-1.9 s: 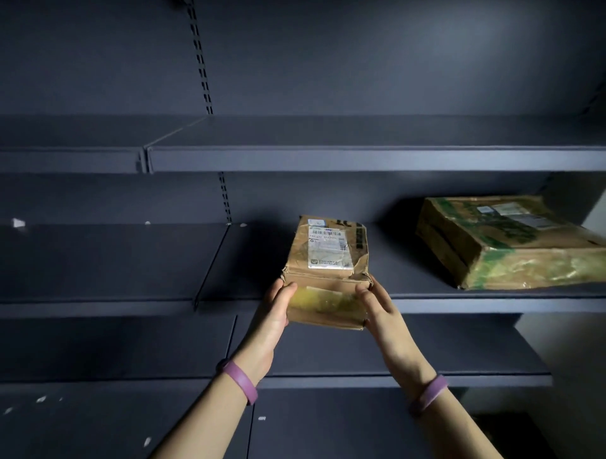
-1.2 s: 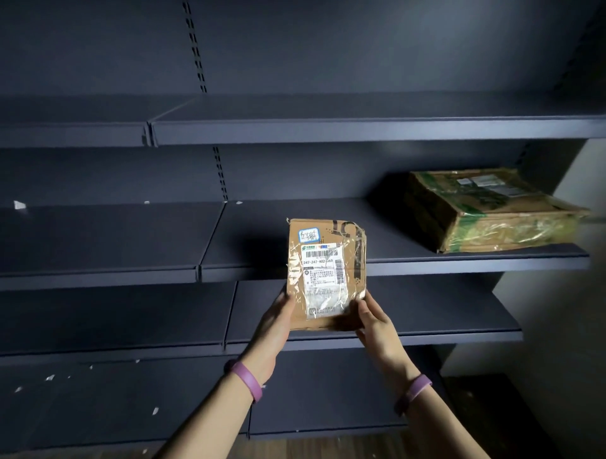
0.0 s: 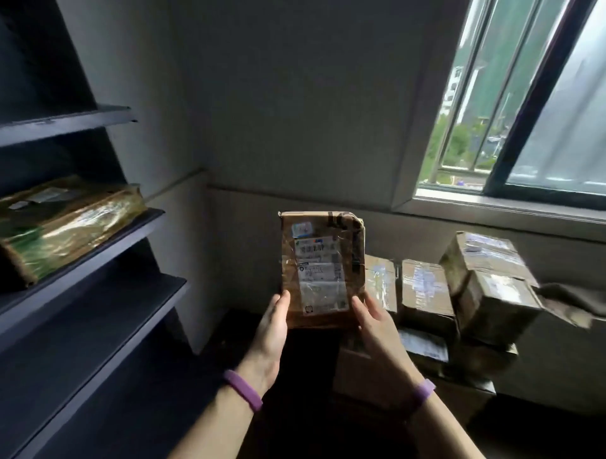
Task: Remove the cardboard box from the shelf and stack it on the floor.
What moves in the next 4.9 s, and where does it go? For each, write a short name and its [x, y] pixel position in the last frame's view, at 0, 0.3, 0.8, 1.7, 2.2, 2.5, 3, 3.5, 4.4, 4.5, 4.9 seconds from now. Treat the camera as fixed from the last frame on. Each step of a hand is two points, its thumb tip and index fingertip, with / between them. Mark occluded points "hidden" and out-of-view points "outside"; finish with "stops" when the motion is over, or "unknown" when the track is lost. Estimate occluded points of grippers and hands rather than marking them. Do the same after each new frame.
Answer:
small brown cardboard box with white shipping label: [323, 270] [418, 270] [469, 237] [494, 212] [512, 225] [509, 228] [505, 230] stops
left hand: [288, 290]/[287, 288] [382, 284]/[368, 283] [433, 243]/[443, 238] [462, 223]/[462, 223] [486, 221]/[488, 230] [485, 223]/[481, 233] [483, 228]/[476, 234] [479, 229]/[471, 237] [472, 229]/[461, 237] [457, 239]/[452, 247] [459, 260]/[458, 270]
right hand: [350, 295]/[341, 277] [447, 305]/[444, 284] [489, 268]/[481, 254] [514, 234]/[509, 220] [530, 233]/[524, 233] [527, 237]/[520, 233] [523, 240]/[518, 234] [520, 241]/[515, 236] [528, 244]/[523, 244] [516, 257]/[519, 252] [504, 278]/[505, 259]

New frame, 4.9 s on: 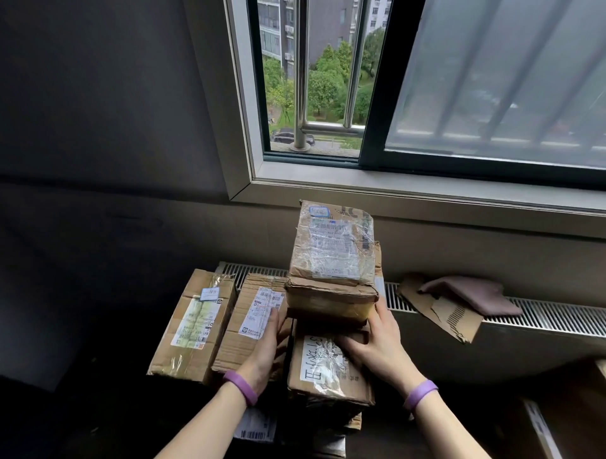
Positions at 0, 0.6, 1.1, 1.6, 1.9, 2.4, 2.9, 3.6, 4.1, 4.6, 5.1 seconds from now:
left hand: [274, 307]/[290, 308] [273, 299]/[284, 301] [231, 232]/[245, 223] outside outside unknown
right hand: [336, 335]/[349, 293] [337, 326]/[366, 277] [304, 276]/[345, 200] [30, 347]/[66, 228] outside unknown

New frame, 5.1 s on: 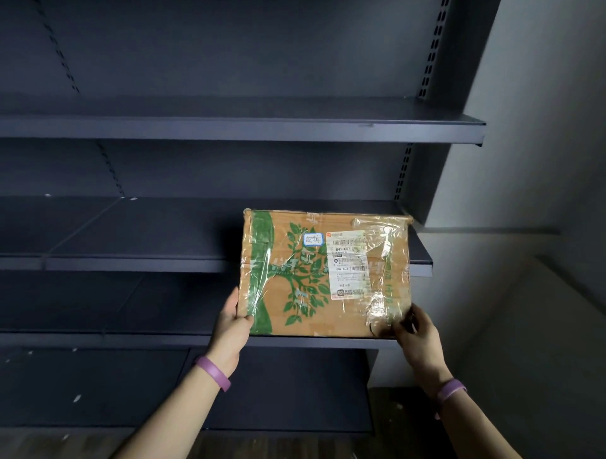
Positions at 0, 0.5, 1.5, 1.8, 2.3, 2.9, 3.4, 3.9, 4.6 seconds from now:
flat cardboard box with green tree print: [325, 274] [390, 327] outside hidden hidden hidden outside outside outside
left hand: [248, 323]/[248, 285] [293, 354]/[306, 316] outside outside outside outside outside outside unknown
right hand: [395, 325]/[395, 307] [467, 426]/[478, 402] unknown

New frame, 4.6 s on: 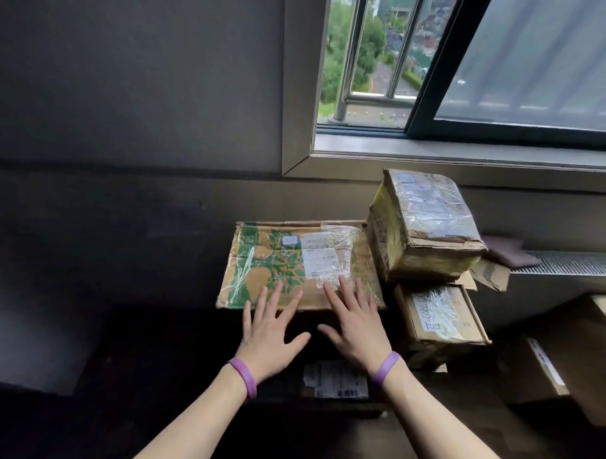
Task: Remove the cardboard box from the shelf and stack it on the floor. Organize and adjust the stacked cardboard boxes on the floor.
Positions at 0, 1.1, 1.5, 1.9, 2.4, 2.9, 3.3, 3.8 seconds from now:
left hand: [308, 330]/[297, 286] [365, 396]/[347, 338] [339, 431]/[327, 381] [341, 435]/[332, 393] [329, 425]/[328, 398] [323, 417]/[323, 401] [313, 429]/[316, 409] [304, 426]/[300, 412]
right hand: [318, 321]/[327, 278] [370, 392]/[388, 331] [342, 443]/[355, 383] [349, 451]/[355, 404] [339, 415]/[347, 392] [326, 408]/[330, 396] [326, 424]/[324, 406] [340, 424]/[338, 408]

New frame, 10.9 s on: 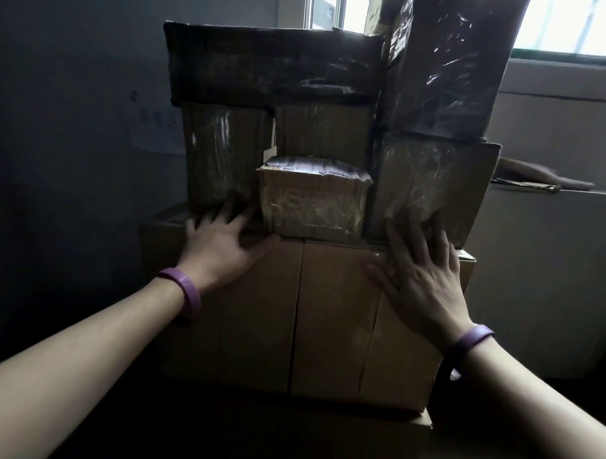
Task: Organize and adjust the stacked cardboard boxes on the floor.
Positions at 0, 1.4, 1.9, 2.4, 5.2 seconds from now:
left hand: [276, 236]/[256, 206] [227, 189]/[207, 165] unknown
right hand: [368, 265]/[387, 225] [436, 221]/[450, 203] [436, 222]/[433, 204] [439, 222]/[438, 204] [432, 235]/[445, 203]

